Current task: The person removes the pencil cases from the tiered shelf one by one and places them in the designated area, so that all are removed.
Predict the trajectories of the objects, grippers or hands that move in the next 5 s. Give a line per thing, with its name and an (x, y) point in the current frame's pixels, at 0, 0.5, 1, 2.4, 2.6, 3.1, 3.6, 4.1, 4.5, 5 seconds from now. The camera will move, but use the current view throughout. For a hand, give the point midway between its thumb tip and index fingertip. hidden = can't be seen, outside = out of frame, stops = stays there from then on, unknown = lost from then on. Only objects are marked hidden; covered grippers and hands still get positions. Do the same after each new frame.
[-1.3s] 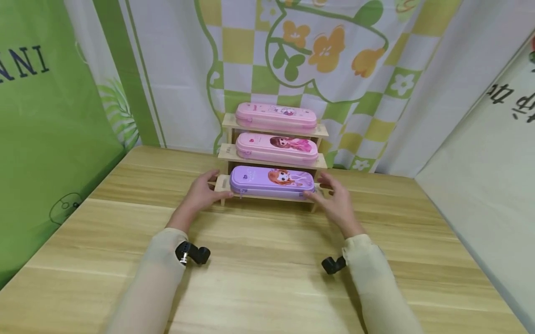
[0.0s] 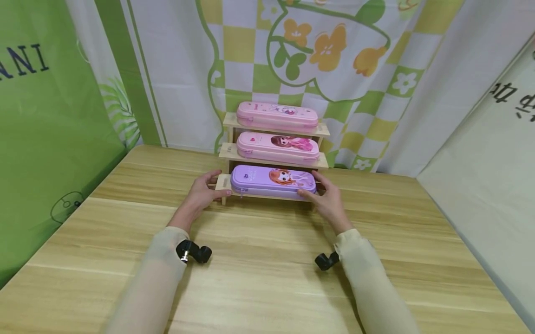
purple pencil case with red-haired girl: (273, 181) (273, 180) (273, 181) (282, 182) (283, 182) (287, 183) (294, 183) (300, 185) (308, 186) (317, 186)
right hand: (309, 180) (309, 181) (309, 182) (316, 182) (317, 182) (322, 183) (329, 185) (336, 186) (344, 188) (353, 189)

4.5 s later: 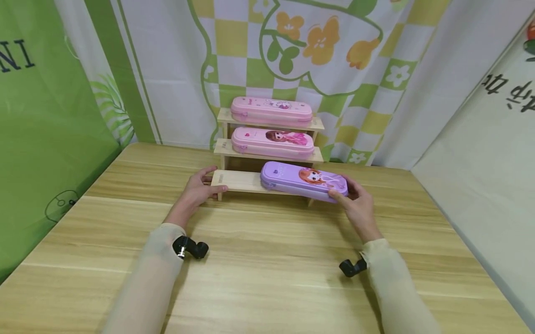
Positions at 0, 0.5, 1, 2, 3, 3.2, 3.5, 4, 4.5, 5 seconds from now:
purple pencil case with red-haired girl: (303, 181) (313, 181) (322, 183) (342, 187) (363, 189) (363, 189) (352, 190) (344, 190) (333, 189) (327, 189)
right hand: (339, 182) (348, 183) (357, 184) (378, 191) (398, 197) (394, 197) (381, 195) (365, 198) (344, 200) (336, 200)

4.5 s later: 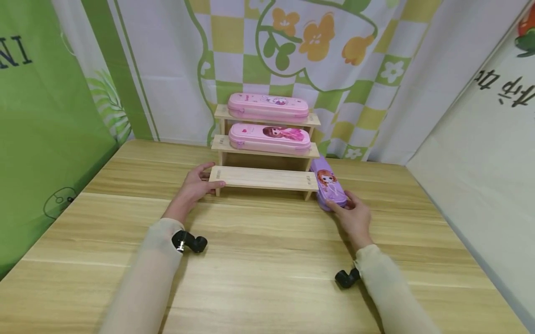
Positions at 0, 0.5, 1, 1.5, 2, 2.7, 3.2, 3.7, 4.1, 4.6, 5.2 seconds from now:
pink pencil case with princess: (269, 137) (269, 137) (269, 137) (269, 137) (270, 138) (269, 138) (269, 139) (272, 140) (279, 141) (284, 143) (292, 143)
right hand: (340, 195) (333, 195) (336, 171) (313, 145) (303, 139) (300, 138) (301, 139) (304, 140) (310, 141) (317, 142) (323, 144)

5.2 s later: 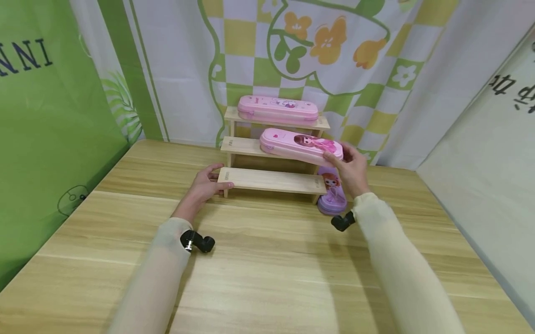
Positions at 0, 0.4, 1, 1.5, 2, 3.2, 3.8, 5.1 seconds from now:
pink pencil case with princess: (301, 146) (306, 147) (323, 151) (343, 154) (367, 158) (375, 178) (369, 184) (344, 188)
right hand: (332, 148) (338, 148) (355, 153) (375, 158) (398, 165) (398, 184) (387, 191) (367, 180)

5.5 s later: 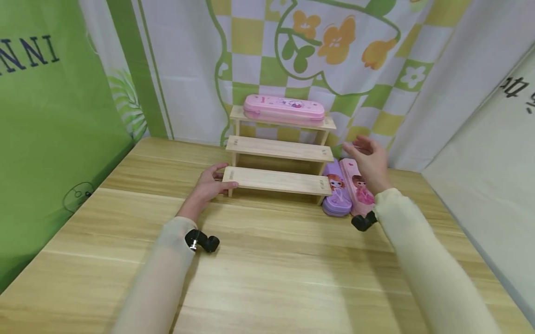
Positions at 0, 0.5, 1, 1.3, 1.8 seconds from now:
right hand: (353, 140) (329, 118) (318, 111) stops

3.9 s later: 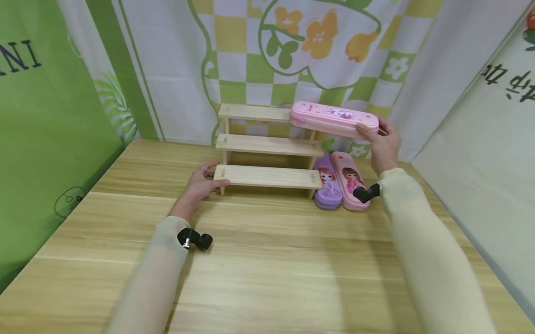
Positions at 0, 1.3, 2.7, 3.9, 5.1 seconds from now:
pink pencil case with unicorn print: (334, 119) (379, 137) (394, 175) (376, 180) (374, 180)
right hand: (367, 121) (413, 141) (421, 182) (388, 193) (389, 190)

